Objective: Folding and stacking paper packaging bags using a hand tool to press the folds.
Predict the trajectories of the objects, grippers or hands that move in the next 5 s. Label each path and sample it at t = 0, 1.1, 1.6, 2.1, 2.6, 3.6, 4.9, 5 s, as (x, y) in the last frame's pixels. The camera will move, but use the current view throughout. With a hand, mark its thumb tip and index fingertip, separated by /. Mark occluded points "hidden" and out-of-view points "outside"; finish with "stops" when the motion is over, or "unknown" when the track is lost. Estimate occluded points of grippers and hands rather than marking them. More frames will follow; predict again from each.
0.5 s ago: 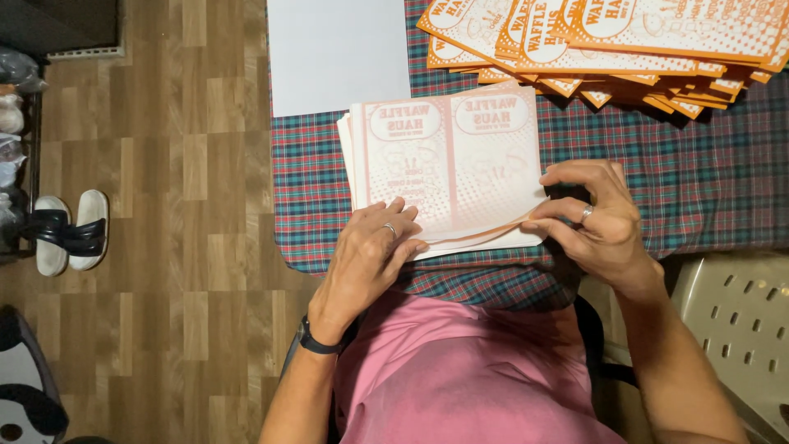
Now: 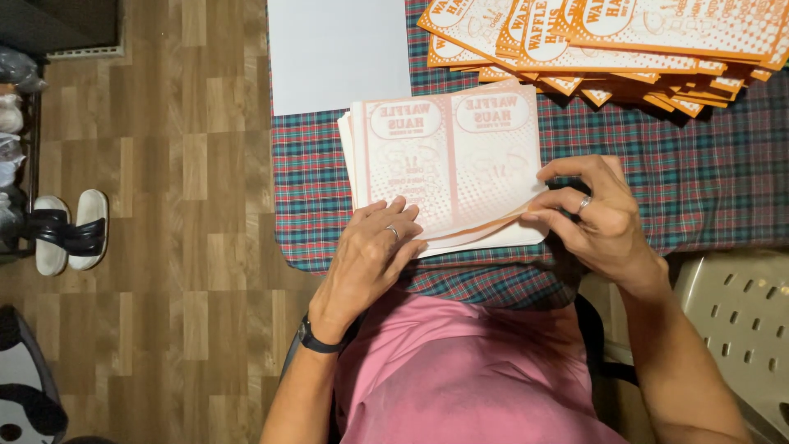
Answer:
left hand: (422, 242)/(415, 231) (416, 236)/(422, 239) (432, 233)/(420, 236) (439, 243)/(420, 221) (440, 247)/(420, 221) (440, 240)/(430, 230) (438, 243)/(422, 231) (425, 231)/(420, 222)
right hand: (527, 209)/(534, 206) (527, 193)/(534, 191) (523, 193)/(532, 190) (564, 160)/(549, 179) (524, 234)/(513, 203) (517, 209)/(517, 199) (514, 207)/(512, 197) (519, 195)/(521, 172)

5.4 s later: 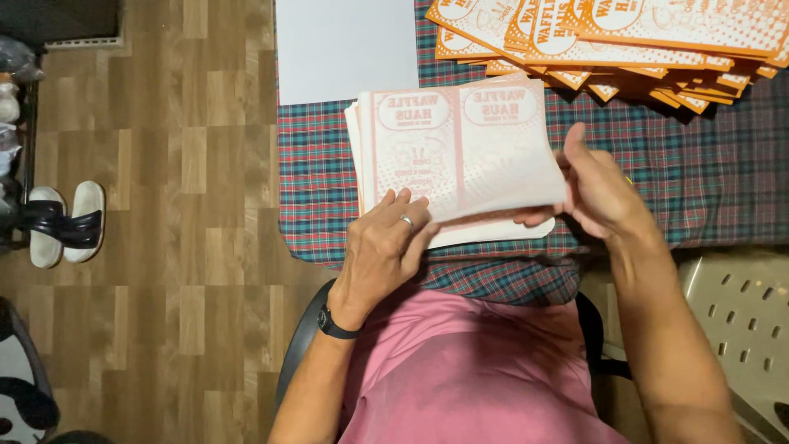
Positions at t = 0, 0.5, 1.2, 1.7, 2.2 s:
thin batch of printed Waffle Haus paper sheets: (460, 153) (474, 152) stops
left hand: (435, 220)/(426, 215) (376, 180)/(320, 136) (411, 181)/(404, 168) (413, 183)/(403, 167) (418, 181)/(405, 163)
right hand: (573, 127)/(518, 177) (549, 186)/(561, 170) (522, 176)/(543, 157) (528, 177)/(558, 162) (521, 178)/(545, 158)

